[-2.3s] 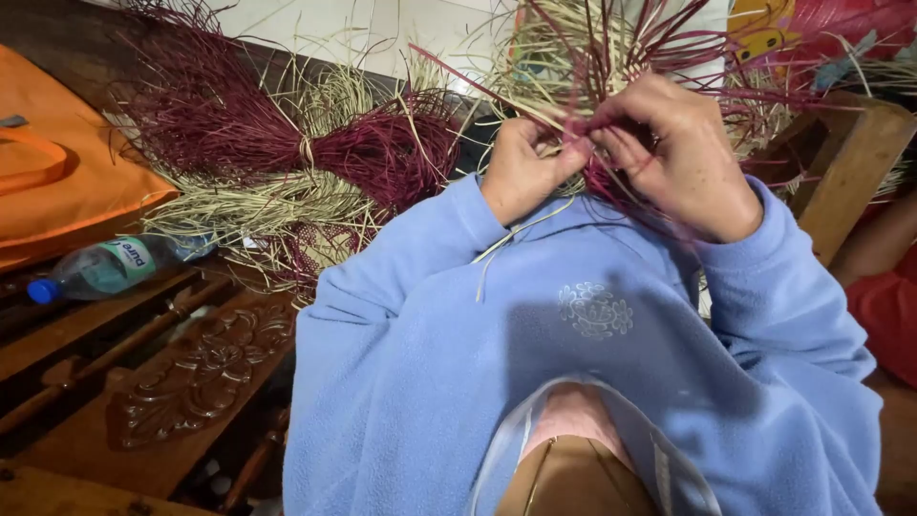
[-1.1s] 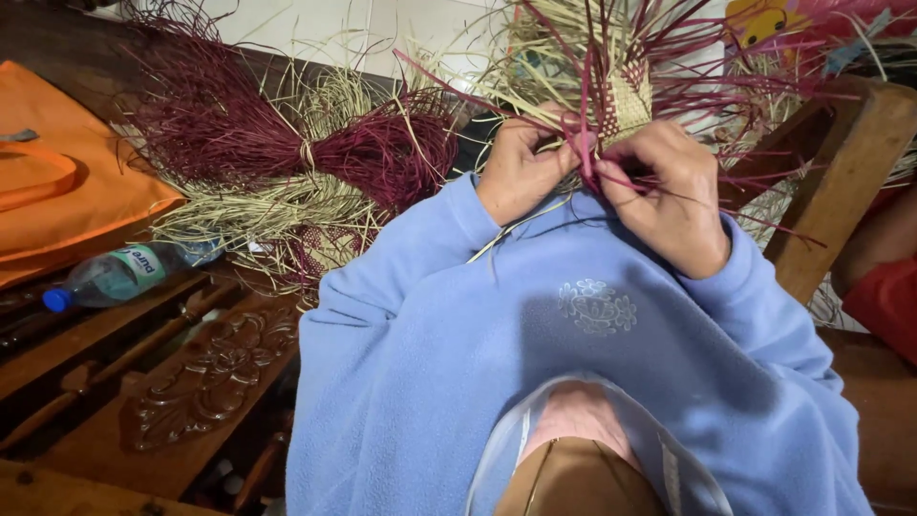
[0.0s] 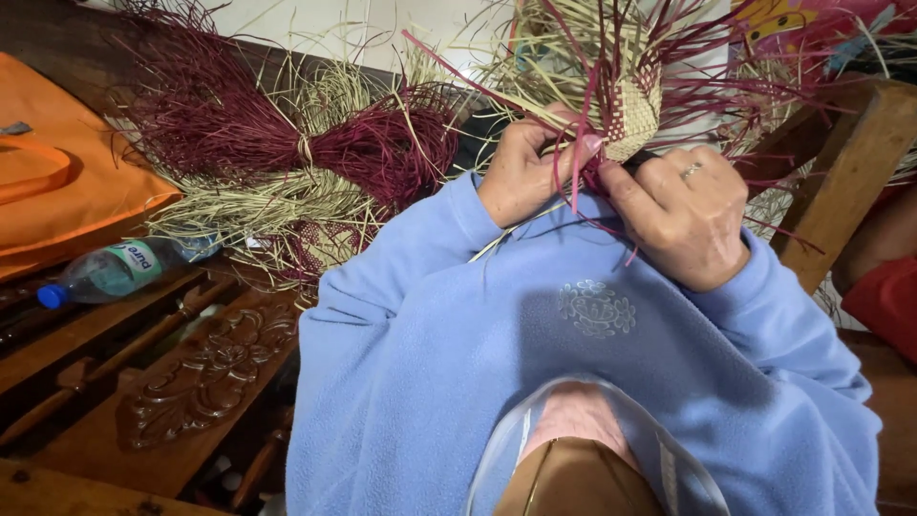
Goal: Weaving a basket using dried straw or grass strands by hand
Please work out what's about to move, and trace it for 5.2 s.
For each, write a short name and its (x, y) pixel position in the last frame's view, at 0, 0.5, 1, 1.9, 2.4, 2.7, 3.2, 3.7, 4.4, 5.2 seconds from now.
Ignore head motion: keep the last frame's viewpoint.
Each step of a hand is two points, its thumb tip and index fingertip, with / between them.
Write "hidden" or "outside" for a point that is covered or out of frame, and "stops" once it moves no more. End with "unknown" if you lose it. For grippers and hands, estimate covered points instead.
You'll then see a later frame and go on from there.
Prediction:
partly woven straw basket: (620, 109) (611, 96) (608, 91) (620, 83) (615, 87) (614, 70) (637, 75) (627, 87) (624, 77) (616, 75)
left hand: (599, 137)/(599, 134) (599, 145)/(606, 131) (596, 137)/(595, 132) (601, 139)/(593, 139) (593, 136)/(596, 131) (598, 140)/(592, 140) (587, 125)/(590, 117) (604, 128)/(596, 98) (595, 127)/(596, 108) (589, 115)/(585, 112)
right hand: (608, 180)/(611, 176) (603, 112)/(615, 105) (594, 114)/(601, 106) (610, 116)/(604, 108) (620, 102)/(621, 105) (601, 106)/(603, 104) (616, 175)/(624, 174) (620, 238)/(625, 217) (616, 125)/(612, 106) (625, 148)/(643, 114)

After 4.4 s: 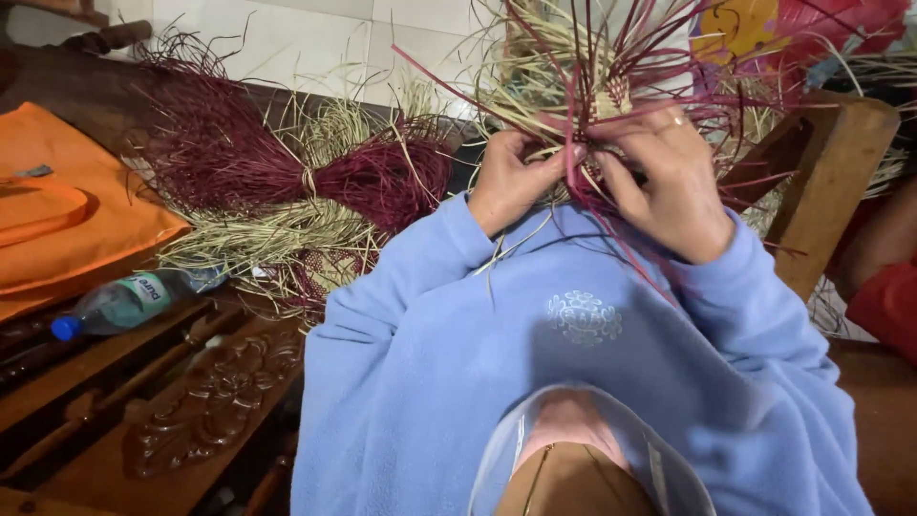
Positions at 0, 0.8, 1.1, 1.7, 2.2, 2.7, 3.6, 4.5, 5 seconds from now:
partly woven straw basket: (605, 106) (598, 104) (598, 99) (595, 74) (609, 117) (586, 105) (578, 101) stops
left hand: (582, 151)/(582, 134) (575, 140)/(572, 138) (581, 145)/(578, 138) (588, 162)/(551, 181) (597, 154)/(587, 146) (555, 131)/(563, 126) (556, 142)/(568, 140) (564, 142)/(565, 140) (565, 146)/(570, 136)
right hand: (599, 148)/(594, 132) (609, 169)/(625, 138) (599, 130)/(608, 127) (555, 125)/(538, 140) (425, 290)/(451, 274) (589, 154)/(595, 133) (576, 142)/(575, 134) (575, 123)/(572, 120) (573, 131)/(569, 122)

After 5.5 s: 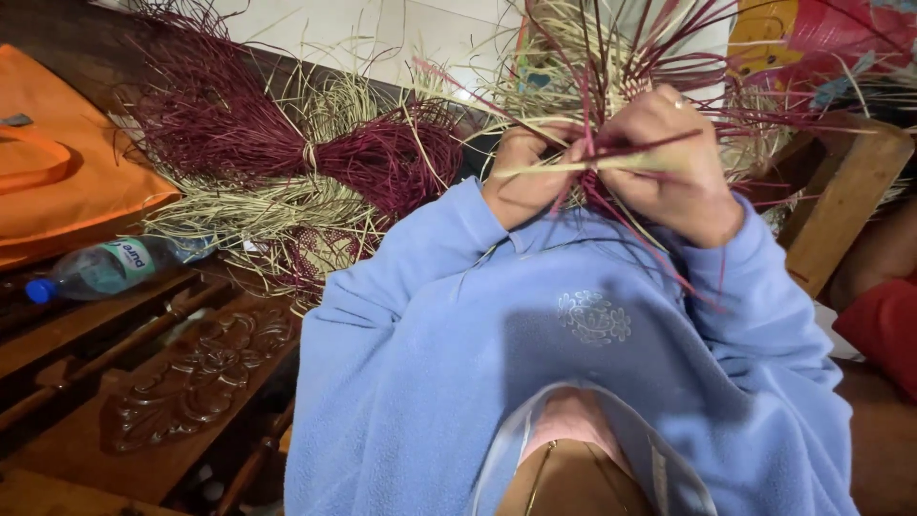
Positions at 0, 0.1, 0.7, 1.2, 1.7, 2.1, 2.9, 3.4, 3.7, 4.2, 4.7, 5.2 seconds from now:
partly woven straw basket: (613, 89) (612, 89) (614, 83) (619, 91) (621, 108) (622, 108) (621, 94) (625, 108) (631, 120) (628, 111) (625, 109) (622, 122)
left hand: (585, 143)/(594, 140) (584, 139)/(594, 137) (599, 150)/(590, 150) (600, 143)/(593, 127) (607, 130)/(599, 137) (607, 130)/(587, 147) (608, 150)/(603, 143) (617, 144)/(621, 130) (620, 146)/(614, 138) (598, 129)/(602, 140) (590, 128)/(588, 130) (597, 136)/(600, 137)
right hand: (591, 149)/(593, 146) (592, 160)/(595, 147) (587, 110)/(594, 103) (614, 127)/(611, 121) (599, 174)/(612, 171) (663, 219)/(667, 197) (603, 137)/(623, 127) (629, 137)/(643, 136) (510, 209)/(505, 206) (572, 206)/(566, 182) (610, 165)/(622, 141) (635, 124)/(641, 103)

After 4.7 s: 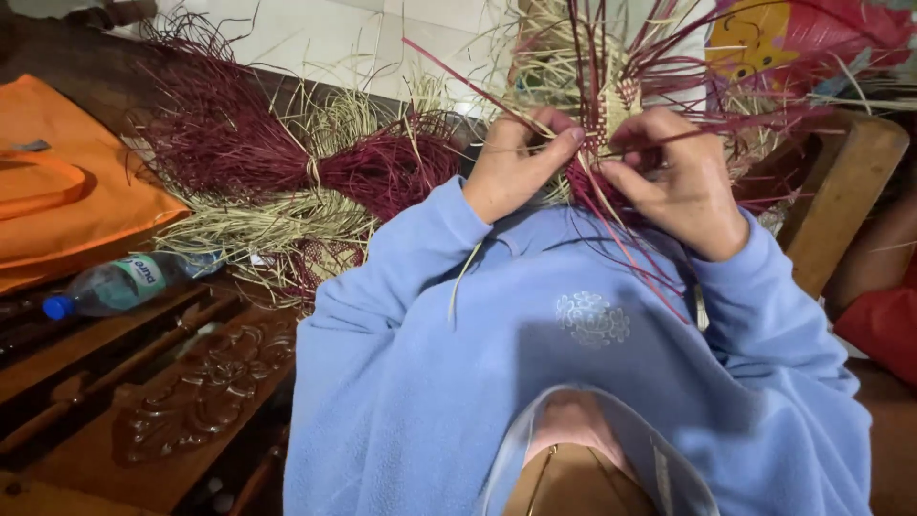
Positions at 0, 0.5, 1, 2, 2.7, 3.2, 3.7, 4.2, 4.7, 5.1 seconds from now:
partly woven straw basket: (610, 109) (609, 121) (597, 108) (606, 111) (611, 109) (612, 127) (611, 118) (655, 100) (671, 97) (650, 114)
left hand: (577, 129)/(576, 131) (585, 136)/(588, 137) (585, 135)/(587, 134) (588, 141)/(586, 136) (586, 134)/(588, 130) (592, 148)/(582, 146) (592, 137)/(598, 113) (645, 124)/(636, 119) (670, 101)/(646, 112) (618, 54)/(622, 116)
right hand: (598, 164)/(609, 140) (618, 123)/(623, 102) (588, 132)/(595, 122) (600, 132)/(602, 115) (599, 162)/(587, 159) (620, 86)/(622, 92) (611, 125)/(619, 132) (677, 217)/(640, 187) (619, 191)/(646, 165) (600, 193)/(623, 179)

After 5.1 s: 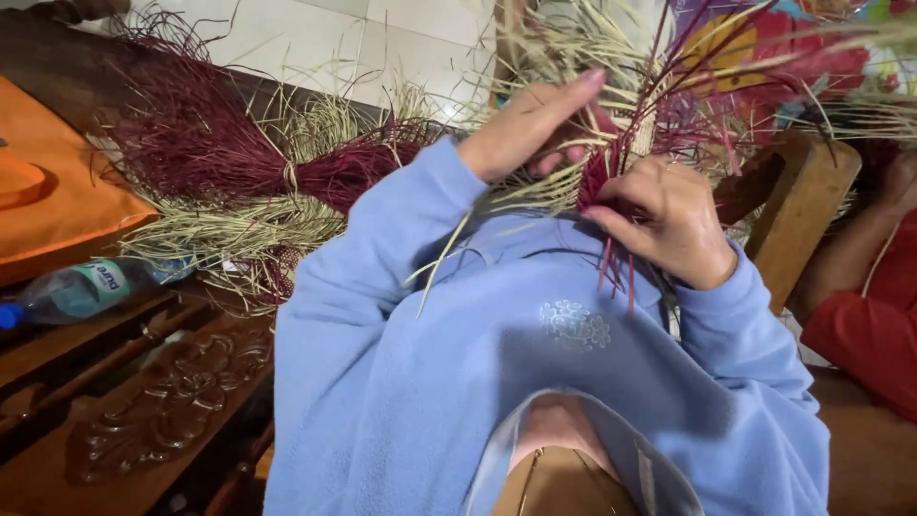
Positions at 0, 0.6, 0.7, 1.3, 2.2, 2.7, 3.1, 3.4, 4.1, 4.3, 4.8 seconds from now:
partly woven straw basket: (628, 138) (631, 136) (628, 143) (607, 140) (385, 214) stops
tied bundle of maroon straw: (288, 175) (288, 175) (288, 175) (288, 175) (255, 203) (262, 197) (221, 214) (199, 218) (193, 210) stops
left hand: (598, 81)/(601, 139) (578, 142)/(587, 104) (599, 154)/(614, 122) (421, 34)/(521, 42) (353, 150)/(342, 192) (368, 193)/(368, 186) (284, 197)/(282, 211) (263, 200)/(263, 214) (234, 202)/(253, 192) (234, 201)/(245, 181) (245, 197)/(258, 184)
right hand: (580, 212)/(602, 200) (586, 159)/(617, 114) (578, 156)/(610, 107) (598, 192)/(638, 156) (523, 457)/(531, 437) (438, 217)/(410, 200) (382, 215)/(370, 204) (356, 218)/(346, 212) (389, 159)/(396, 152) (459, 94)/(477, 89) (356, 173)/(312, 148)

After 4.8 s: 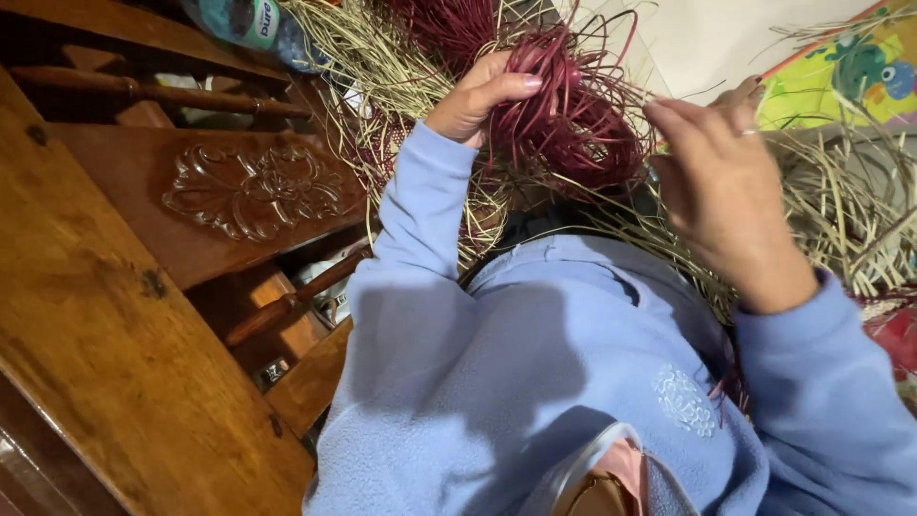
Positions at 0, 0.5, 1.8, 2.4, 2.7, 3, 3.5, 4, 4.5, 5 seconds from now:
tied bundle of maroon straw: (516, 60) (519, 64) (553, 91) (545, 95) (544, 96) (545, 99) (498, 89) (506, 84) (753, 244) (753, 244)
left hand: (541, 88)/(551, 84) (547, 88)/(561, 88) (544, 78)/(556, 92) (538, 77)/(558, 86) (539, 78)/(562, 81) (542, 79)/(556, 89) (595, 113)/(592, 106) (572, 117)/(559, 110) (814, 179)/(857, 166) outside
right hand: (653, 156)/(653, 106) (602, 165)/(604, 147) (697, 144)/(706, 110) (676, 157)/(675, 151) (654, 157)/(644, 158) (607, 170)/(610, 155) (586, 197)/(580, 200) (715, 346)/(730, 326) outside outside

